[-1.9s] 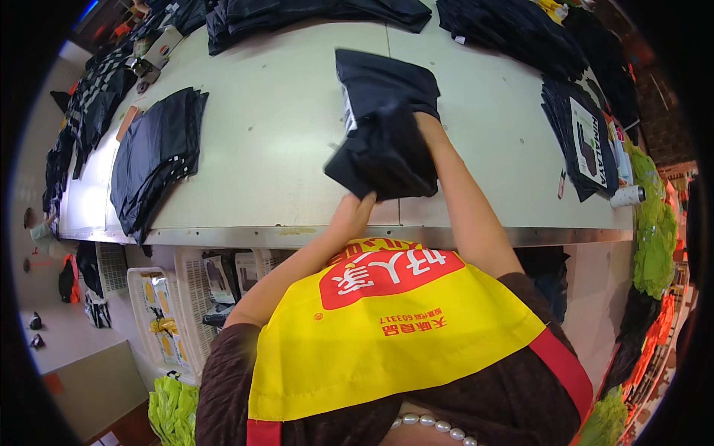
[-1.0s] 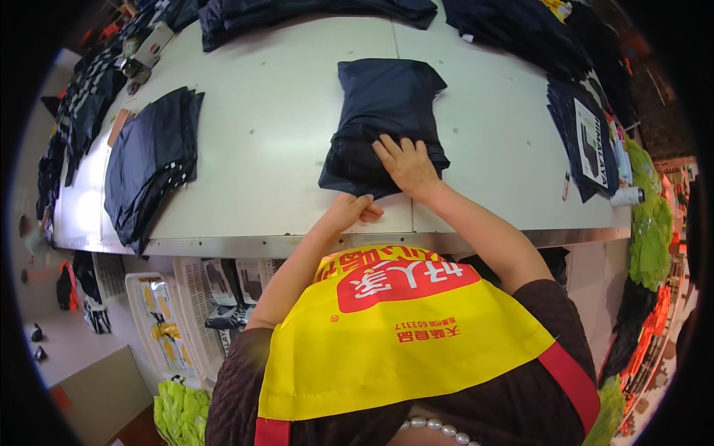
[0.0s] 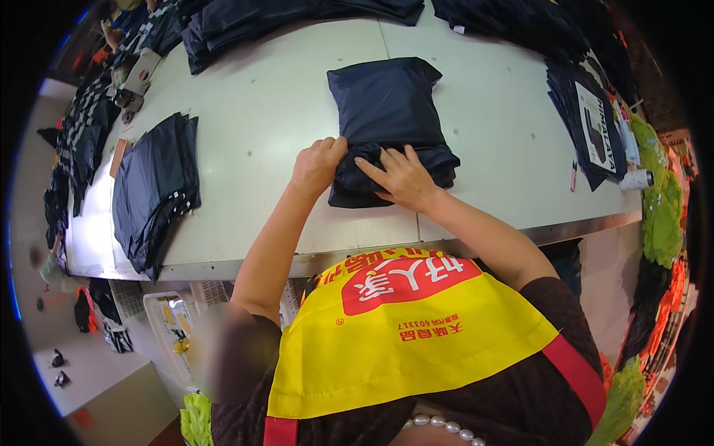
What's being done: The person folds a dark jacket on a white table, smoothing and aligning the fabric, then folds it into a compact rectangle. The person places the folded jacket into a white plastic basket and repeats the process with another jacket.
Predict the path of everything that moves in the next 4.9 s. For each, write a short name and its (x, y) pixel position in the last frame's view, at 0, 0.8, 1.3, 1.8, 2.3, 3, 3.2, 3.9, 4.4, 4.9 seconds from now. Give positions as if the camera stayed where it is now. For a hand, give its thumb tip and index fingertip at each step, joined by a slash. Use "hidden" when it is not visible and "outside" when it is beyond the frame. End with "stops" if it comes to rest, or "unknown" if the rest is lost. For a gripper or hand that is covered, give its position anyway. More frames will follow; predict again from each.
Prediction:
dark storage pouch with HIMALAYA label: (387, 116) (382, 97) (376, 96) (376, 100) (375, 93) (376, 94) (370, 88) (398, 99) (408, 103) (400, 121)
folded dark jacket: (385, 173) (402, 162) (410, 160) (408, 163) (389, 158) (386, 148) (378, 131) (397, 140) (374, 123) (382, 160)
left hand: (341, 152)/(339, 147) (379, 127)/(377, 120) (401, 119)/(400, 118) (397, 126)/(390, 122) (385, 117)/(386, 105) (310, 115)/(310, 113) (347, 179)/(345, 172) (363, 191)/(355, 190) (397, 165)/(393, 154) (379, 201)/(375, 195)
right hand: (380, 189)/(359, 161) (391, 141)/(393, 138) (370, 92)/(366, 91) (365, 103)/(362, 97) (390, 153)/(390, 134) (401, 166)/(381, 131) (401, 137)/(377, 109) (423, 146)/(393, 111) (412, 139)/(388, 100) (374, 170)/(337, 144)

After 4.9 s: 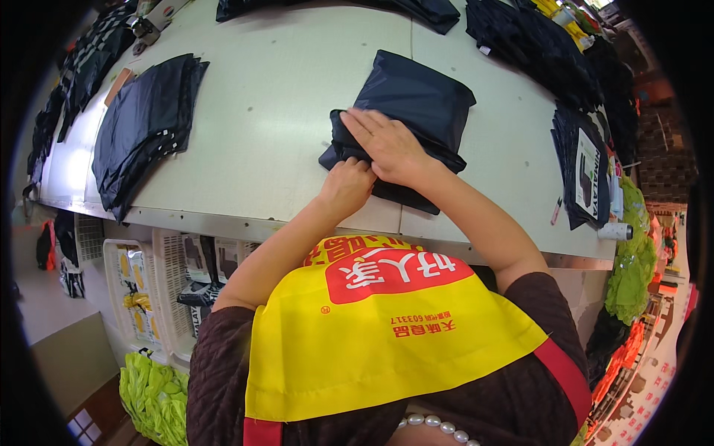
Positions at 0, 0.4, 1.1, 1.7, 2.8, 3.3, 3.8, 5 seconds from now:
dark storage pouch with HIMALAYA label: (411, 114) (409, 122) (400, 120) (409, 134) (396, 141) (398, 142) (404, 147) (397, 153)
folded dark jacket: (385, 145) (403, 163) (396, 146) (403, 168) hidden hidden hidden hidden
left hand: (369, 186)/(366, 179) (369, 191)/(364, 184) (420, 201)/(419, 195) (384, 180)/(372, 173) (406, 183)/(400, 178) (409, 184)/(401, 182) (417, 192)/(418, 181) (449, 196)/(449, 189)
right hand: (374, 153)/(346, 117) (378, 178)/(360, 169) (433, 144)/(429, 127) (427, 187)/(419, 179) (432, 169)/(441, 136) (459, 185)/(458, 186) (464, 188)/(466, 194) (455, 202)/(461, 206)

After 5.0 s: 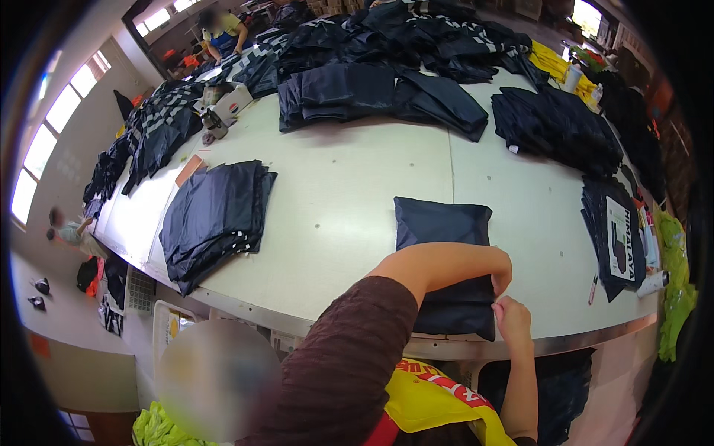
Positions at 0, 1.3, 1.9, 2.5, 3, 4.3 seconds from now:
dark storage pouch with HIMALAYA label: (444, 265) (451, 268) (414, 259) (370, 307) (233, 369) hidden
left hand: (491, 299)/(492, 292) (499, 242)/(496, 229) (341, 281)/(334, 270) (346, 355)/(340, 345) (235, 401)/(237, 394) (411, 398)/(410, 393)
right hand: (495, 305)/(500, 308) (434, 332)/(432, 326) (459, 282)/(448, 267) (428, 280)/(431, 273) (251, 353)/(250, 324) (502, 412)/(504, 414)

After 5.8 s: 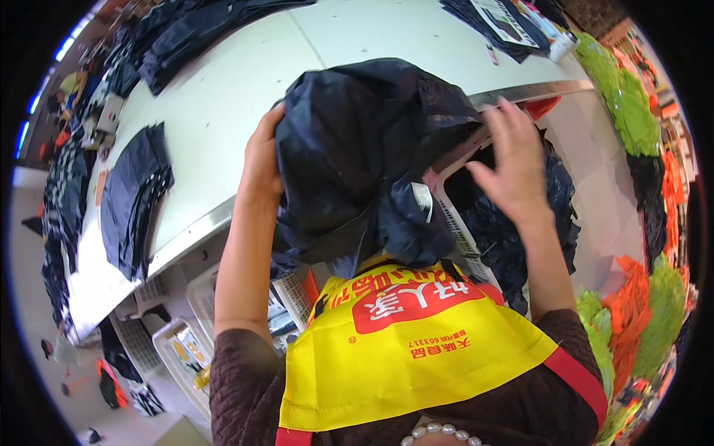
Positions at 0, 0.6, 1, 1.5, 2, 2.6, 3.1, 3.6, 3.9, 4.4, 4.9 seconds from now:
navy hooded rain jacket: (363, 162) (381, 170) (345, 163) (295, 130) (234, 196) (256, 236) (211, 327) (200, 78) (315, 76) (328, 91) (327, 98)
left hand: (277, 107)/(299, 105) (230, 231)/(231, 234) (365, 224)/(363, 198) (231, 184)/(241, 165) (309, 269)/(263, 205) (272, 408)/(298, 366) (145, 400)/(123, 362) (91, 276)/(83, 260) (172, 111)/(157, 113) (256, 122)/(247, 117) (332, 66)/(317, 50)
right hand: (472, 155)/(474, 132) (494, 84)/(487, 77) (359, 33)/(352, 20) (402, 4)/outside (207, 190)/(209, 189) (215, 186)/(208, 171) (306, 274)/(296, 266) unknown

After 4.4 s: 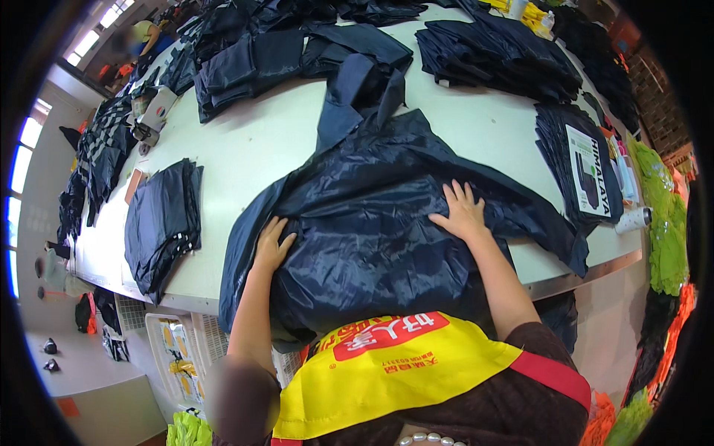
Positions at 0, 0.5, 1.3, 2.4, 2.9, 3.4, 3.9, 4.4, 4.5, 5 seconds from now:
navy hooded rain jacket: (374, 229) (372, 225) (361, 226) (370, 240) (366, 235) (373, 234) (352, 236) (354, 234) (362, 231) (375, 230)
left hand: (291, 233)/(283, 219) (388, 194)/(378, 165) (313, 194)/(349, 198) (364, 250)/(358, 236) (384, 270)/(394, 257) (300, 219)/(277, 212) (286, 203)/(278, 196) (305, 192)/(296, 180) (343, 188)/(333, 171) (365, 204)/(364, 185)
right hand: (433, 219)/(449, 186) (372, 69)/(394, 47) (439, 205)/(423, 202) (378, 188)/(381, 175) (364, 211)/(376, 206) (447, 148)/(462, 139) (398, 195)/(397, 175) (369, 225)/(372, 197) (364, 230)/(367, 199) (377, 245)/(379, 210)

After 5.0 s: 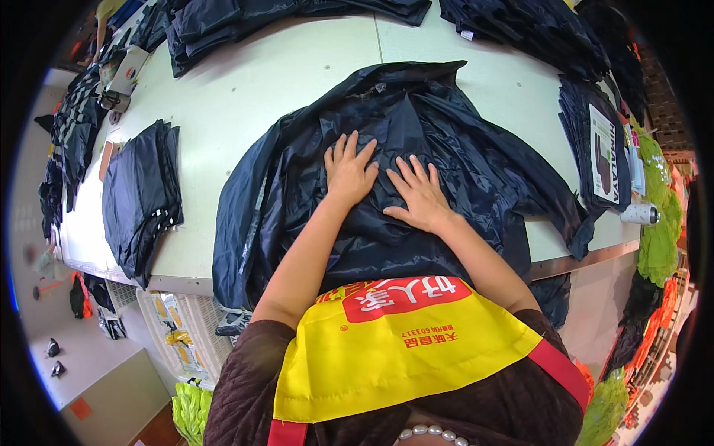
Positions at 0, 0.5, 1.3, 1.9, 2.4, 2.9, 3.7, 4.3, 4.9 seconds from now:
navy hooded rain jacket: (385, 195) (387, 202) (381, 206) (384, 200) (386, 196) (384, 191) (390, 187) (415, 183) (406, 187)
left hand: (374, 164)/(372, 142) (375, 201)/(368, 179) (378, 186)/(372, 183) (376, 167)/(368, 164) (375, 148)/(367, 136) (373, 133)/(368, 121) (365, 106)/(364, 102) (379, 88)/(374, 86) (376, 86)/(375, 84)
right hand: (388, 213)/(391, 172) (399, 177)/(405, 179) (395, 194)/(386, 176) (393, 173)/(390, 161) (390, 151)/(389, 141) (388, 128)/(385, 124) (384, 72)/(386, 78) (413, 91)/(415, 85) (569, 200)/(571, 210)

